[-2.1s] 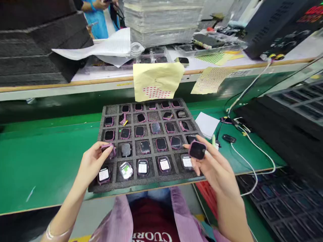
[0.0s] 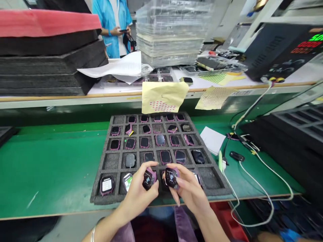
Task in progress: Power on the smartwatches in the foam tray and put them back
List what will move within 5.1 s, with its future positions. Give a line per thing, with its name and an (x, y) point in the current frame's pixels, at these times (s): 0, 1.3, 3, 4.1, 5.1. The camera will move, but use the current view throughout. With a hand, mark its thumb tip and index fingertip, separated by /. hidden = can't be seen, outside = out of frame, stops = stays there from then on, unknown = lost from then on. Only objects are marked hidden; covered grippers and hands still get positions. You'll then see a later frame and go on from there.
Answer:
purple smartwatch: (149, 178) (146, 173) (85, 154) (93, 152) (142, 136)
purple smartwatch: (171, 177) (170, 176) (241, 158) (228, 158) (157, 136)
left hand: (155, 180)/(157, 163) (147, 173)/(148, 154) (93, 150)/(87, 142) (102, 147)/(97, 141) (148, 139)/(150, 127)
right hand: (176, 175)/(168, 164) (171, 179)/(166, 160) (240, 157)/(245, 147) (233, 152)/(233, 143) (160, 135)/(152, 128)

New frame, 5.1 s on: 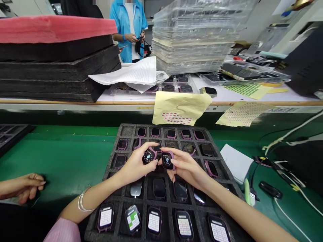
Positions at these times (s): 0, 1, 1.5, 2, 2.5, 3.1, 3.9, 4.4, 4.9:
purple smartwatch: (149, 156) (151, 163) (151, 163) (150, 161) (155, 158) (156, 158) (153, 159) (149, 149) (146, 145)
purple smartwatch: (167, 160) (170, 165) (171, 165) (172, 165) (175, 161) (178, 161) (167, 182) (168, 147) (172, 136)
left hand: (156, 161)/(160, 145) (156, 168)/(161, 155) (158, 166)/(161, 155) (157, 166)/(160, 153) (157, 160)/(160, 146) (157, 163)/(162, 148) (157, 162)/(163, 141) (152, 152)/(154, 137) (153, 148)/(152, 133)
right hand: (171, 160)/(161, 148) (173, 167)/(164, 153) (173, 166)/(164, 152) (175, 166)/(166, 153) (177, 163)/(168, 149) (178, 163)/(172, 148) (156, 185)/(135, 175) (160, 151)/(146, 139) (159, 140)/(166, 122)

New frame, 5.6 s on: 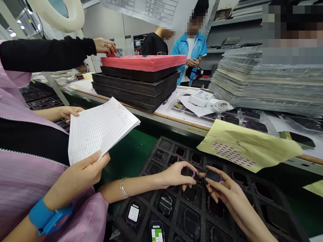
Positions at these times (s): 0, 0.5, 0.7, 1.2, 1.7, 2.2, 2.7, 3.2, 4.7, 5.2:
purple smartwatch: (188, 173) (189, 176) (188, 174) (196, 186) (190, 194) (194, 180) (191, 187) (192, 188) (189, 184) (195, 186)
purple smartwatch: (213, 177) (216, 176) (215, 177) (203, 192) (208, 197) (225, 186) (217, 202) (222, 205) (223, 206) (223, 201)
left hand: (198, 183)/(198, 172) (197, 186)/(198, 175) (196, 184)/(196, 172) (206, 203)/(208, 179) (202, 209)/(200, 187) (203, 194)/(199, 176) (197, 194)/(200, 187) (198, 196)/(201, 189) (195, 192)/(197, 185) (199, 191)/(203, 180)
right hand: (205, 175)/(206, 166) (207, 178)/(211, 166) (207, 174)/(208, 166) (200, 193)/(202, 177) (199, 197)/(201, 184) (219, 184)/(217, 171) (218, 202)/(207, 183) (228, 208)/(212, 185) (226, 208)/(212, 186) (223, 204)/(213, 183)

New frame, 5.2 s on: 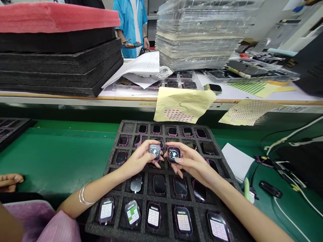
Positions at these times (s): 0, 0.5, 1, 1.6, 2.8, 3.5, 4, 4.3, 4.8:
purple smartwatch: (154, 152) (155, 153) (151, 154) (150, 155) (150, 158) (149, 155) (155, 154) stops
purple smartwatch: (174, 154) (177, 157) (173, 157) (171, 160) (173, 163) (175, 162) (175, 156) stops
left hand: (157, 155)/(160, 144) (156, 156)/(161, 145) (158, 158)/(156, 150) (156, 160)/(156, 152) (154, 161)/(156, 154) (154, 158)/(154, 151) (156, 156)/(160, 145) (155, 158)/(163, 146) (159, 159)/(161, 148)
right hand: (174, 157)/(167, 143) (176, 159)/(169, 141) (175, 160)/(166, 145) (173, 162)/(163, 148) (172, 165)/(163, 151) (175, 165)/(166, 150) (174, 157)/(168, 145) (174, 162)/(168, 143) (174, 158)/(167, 142)

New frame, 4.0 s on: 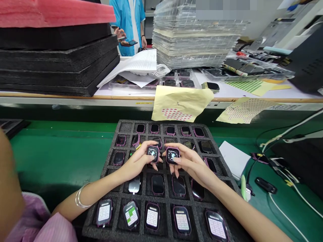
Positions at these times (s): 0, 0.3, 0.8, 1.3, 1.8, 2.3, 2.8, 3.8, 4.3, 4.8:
purple smartwatch: (152, 154) (154, 155) (154, 155) (148, 156) (147, 155) (147, 155) (146, 155) (145, 152) (153, 153) (152, 153)
purple smartwatch: (173, 155) (173, 157) (172, 157) (168, 162) (168, 162) (170, 160) (170, 161) (170, 159) (173, 155) (173, 156)
left hand: (154, 155)/(158, 144) (153, 158)/(161, 146) (157, 159)/(159, 147) (155, 161)/(153, 153) (152, 159)/(153, 152) (151, 159)/(152, 153) (152, 159)/(151, 151) (154, 157)/(151, 148) (153, 157)/(158, 144) (156, 157)/(158, 145)
right hand: (172, 157)/(166, 145) (172, 161)/(166, 142) (172, 158)/(165, 141) (169, 164)/(160, 149) (169, 164)/(159, 150) (170, 162)/(161, 149) (170, 162)/(162, 149) (172, 160)/(163, 146) (172, 159)/(166, 143) (172, 158)/(166, 141)

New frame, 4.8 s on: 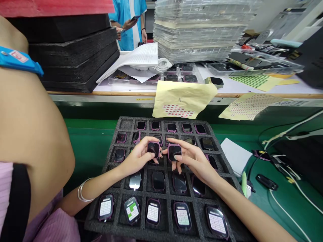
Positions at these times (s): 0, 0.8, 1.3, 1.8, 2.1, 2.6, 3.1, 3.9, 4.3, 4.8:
purple smartwatch: (153, 150) (149, 154) (149, 153) (148, 152) (148, 151) (146, 151) (148, 149) (154, 151) (149, 153) (149, 153)
purple smartwatch: (175, 153) (170, 158) (171, 159) (171, 158) (171, 158) (172, 158) (170, 157) (176, 154) (169, 158) (168, 157)
left hand: (157, 154)/(159, 142) (154, 158)/(155, 151) (153, 157)/(154, 150) (153, 155)/(153, 148) (152, 155)/(152, 148) (151, 153)/(151, 147) (156, 154)/(154, 144) (155, 153)/(160, 143) (155, 157)/(155, 149) (156, 156)/(155, 149)
right hand: (174, 155)/(167, 138) (171, 161)/(162, 146) (171, 161)/(162, 147) (171, 161)/(163, 146) (171, 161)/(163, 146) (171, 161)/(163, 146) (172, 160)/(163, 145) (175, 155)/(169, 138) (171, 159)/(163, 146) (169, 159)/(161, 145)

